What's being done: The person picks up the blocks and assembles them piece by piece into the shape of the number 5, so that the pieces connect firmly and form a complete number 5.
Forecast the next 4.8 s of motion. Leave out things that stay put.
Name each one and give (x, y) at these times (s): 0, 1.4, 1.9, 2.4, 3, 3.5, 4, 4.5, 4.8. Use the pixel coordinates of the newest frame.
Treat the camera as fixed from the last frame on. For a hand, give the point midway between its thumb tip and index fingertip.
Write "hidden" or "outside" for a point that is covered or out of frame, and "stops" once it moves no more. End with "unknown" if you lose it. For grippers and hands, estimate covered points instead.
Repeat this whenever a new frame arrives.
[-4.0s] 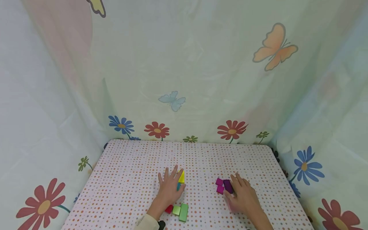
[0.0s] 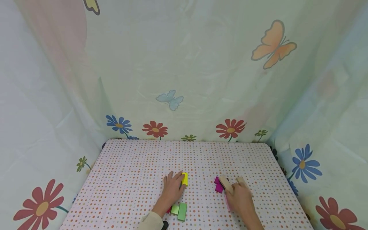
plain wooden plank: (227, 185) (204, 186) (204, 186) (204, 186) (201, 183) (201, 182) (200, 180) stops
right hand: (237, 189) (215, 190) (215, 191) (218, 193) (216, 188) (216, 185) (215, 182) stops

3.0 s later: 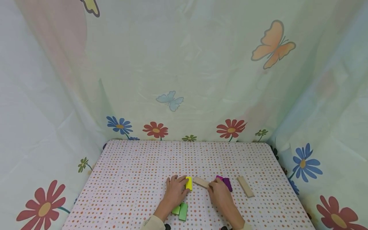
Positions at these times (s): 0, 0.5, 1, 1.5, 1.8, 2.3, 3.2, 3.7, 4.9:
left hand: (197, 185) (198, 185) (198, 184) (198, 182) (198, 182) (198, 181) (187, 183) (185, 185) (186, 189)
right hand: (217, 188) (217, 185) (216, 182) (216, 180) (216, 180) (216, 180) (243, 179) (251, 185) (256, 189)

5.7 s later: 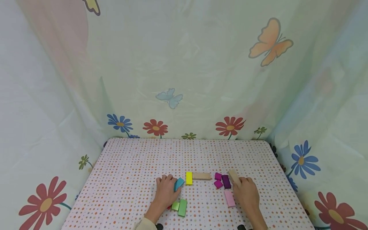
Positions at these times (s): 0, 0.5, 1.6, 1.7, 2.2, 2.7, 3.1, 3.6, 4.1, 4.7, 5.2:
teal block: (179, 184) (186, 187) (189, 193) (189, 193) (188, 194) (187, 194) (187, 194) (188, 194) (189, 192) stops
plain wooden plank: (235, 178) (222, 182) (208, 192) (208, 192) (208, 193) (208, 194) (209, 193) (207, 193) (204, 193) stops
left hand: (187, 184) (195, 187) (197, 192) (197, 194) (197, 195) (197, 193) (198, 196) (199, 196) (199, 195) stops
right hand: (245, 182) (232, 186) (218, 195) (218, 195) (217, 196) (221, 198) (221, 199) (220, 197) (218, 195) stops

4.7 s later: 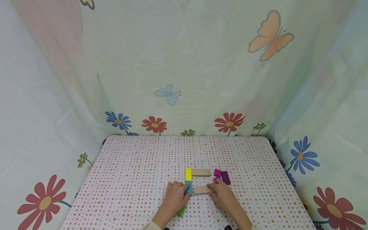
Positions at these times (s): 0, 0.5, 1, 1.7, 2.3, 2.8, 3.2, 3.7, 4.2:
right hand: (216, 190) (215, 190) (214, 189) (213, 189) (223, 177) (228, 173) stops

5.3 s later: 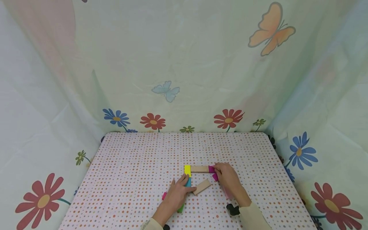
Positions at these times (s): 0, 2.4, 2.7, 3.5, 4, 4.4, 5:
right hand: (223, 168) (224, 176) (223, 177) (221, 178) (220, 179) (221, 178) (227, 173)

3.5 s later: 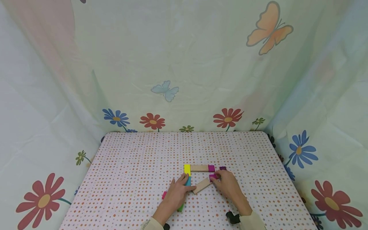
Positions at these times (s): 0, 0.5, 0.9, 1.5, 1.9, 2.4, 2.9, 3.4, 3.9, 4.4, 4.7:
dark purple block: (223, 169) (223, 169) (223, 169) (223, 169) (225, 172) (224, 172) (224, 172) (224, 172) (223, 172) (222, 178) (220, 181)
right hand: (221, 177) (220, 178) (221, 177) (227, 172) (231, 170) (232, 172) (232, 175) (233, 175) (231, 175) (229, 180) (228, 184)

